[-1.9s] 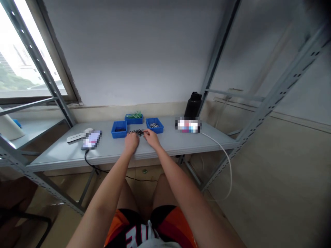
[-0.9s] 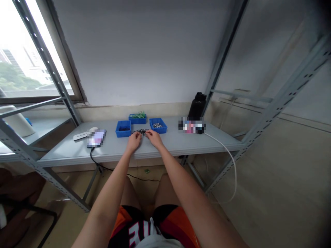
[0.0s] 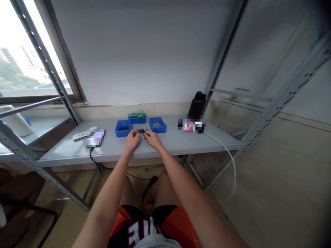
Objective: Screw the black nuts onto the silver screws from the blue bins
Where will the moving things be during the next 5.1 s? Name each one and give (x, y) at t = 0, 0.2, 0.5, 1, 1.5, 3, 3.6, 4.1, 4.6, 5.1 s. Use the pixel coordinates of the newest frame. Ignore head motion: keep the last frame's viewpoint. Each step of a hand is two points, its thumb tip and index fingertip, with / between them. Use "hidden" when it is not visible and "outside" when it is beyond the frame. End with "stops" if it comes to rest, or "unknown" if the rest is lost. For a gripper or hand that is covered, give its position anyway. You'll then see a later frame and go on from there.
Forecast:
silver screw: hidden hidden (143, 134) (143, 123) (145, 119) (146, 119) (146, 117) (153, 112) hidden hidden
left hand: (139, 134)/(139, 134) (141, 134)/(141, 135) (143, 136)/(143, 137) (142, 126)/(142, 126) (144, 123)/(144, 123) (146, 118)/(147, 118) (145, 118)/(146, 117) (144, 119)/(146, 119) (145, 138)/(144, 141) (143, 134)/(142, 137)
right hand: (144, 134)/(142, 136) (144, 133)/(143, 135) (144, 134)/(143, 137) (144, 123)/(143, 125) (146, 120)/(143, 119) (147, 121)/(145, 121) (149, 117)/(147, 117) (156, 113)/(155, 115) (150, 119)/(151, 123) (146, 137)/(148, 138)

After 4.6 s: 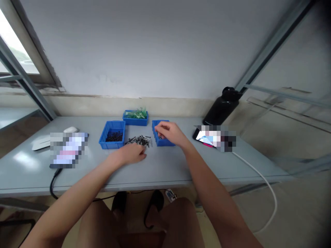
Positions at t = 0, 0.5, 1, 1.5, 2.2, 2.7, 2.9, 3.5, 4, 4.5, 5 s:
silver screw: hidden hidden hidden hidden (145, 136) (145, 133) (145, 134) (145, 141) (141, 153) (143, 150) (134, 151)
left hand: (144, 155)/(141, 158) (140, 148)/(138, 150) (142, 147)/(138, 148) (140, 147)/(135, 149) (142, 145)/(141, 146) (141, 139)/(140, 140) (140, 137)/(139, 138) (139, 141)/(140, 140) (137, 154)/(137, 153) (139, 153)/(139, 149) (135, 149)/(136, 149)
right hand: (154, 128)/(155, 133) (146, 155)/(147, 156) (147, 155)/(149, 156) (146, 154)/(147, 156) (144, 145)/(141, 138) (148, 133)/(147, 137) (148, 131)/(149, 136) (149, 142)/(145, 144) (144, 155)/(142, 157) (143, 151)/(143, 154) (136, 151)/(133, 152)

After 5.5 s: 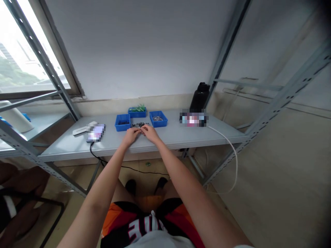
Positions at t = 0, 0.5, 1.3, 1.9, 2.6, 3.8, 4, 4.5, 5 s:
left hand: (140, 131)/(142, 132) (139, 130)/(141, 130) (139, 130)/(140, 130) (139, 130)/(140, 130) (138, 128)/(139, 129) (139, 131)/(140, 132) (137, 129)/(138, 130) (135, 127)/(136, 128) (136, 130)/(139, 129)
right hand: (141, 129)/(140, 130) (142, 128)/(141, 130) (141, 129)/(141, 130) (141, 127)/(140, 129) (143, 128)/(142, 129) (144, 125)/(143, 127) (143, 126)/(142, 128) (141, 133)/(138, 131) (148, 125)/(151, 117)

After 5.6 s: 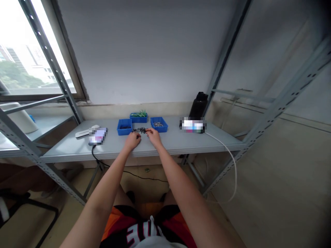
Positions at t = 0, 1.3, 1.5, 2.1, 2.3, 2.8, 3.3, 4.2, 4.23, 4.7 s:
right hand: (148, 132)/(145, 131) (142, 137)/(140, 136) (142, 136)/(141, 137) (143, 134)/(142, 136) stops

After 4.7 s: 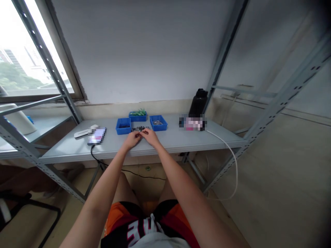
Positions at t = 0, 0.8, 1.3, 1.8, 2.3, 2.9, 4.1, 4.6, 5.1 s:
right hand: (140, 133)/(140, 134) (143, 131)/(142, 133) (143, 131)/(142, 133) (140, 135)/(139, 137) (142, 133)/(141, 134) (143, 131)/(143, 132) (145, 131)/(142, 132) (145, 131)/(142, 133) (148, 129)/(145, 130)

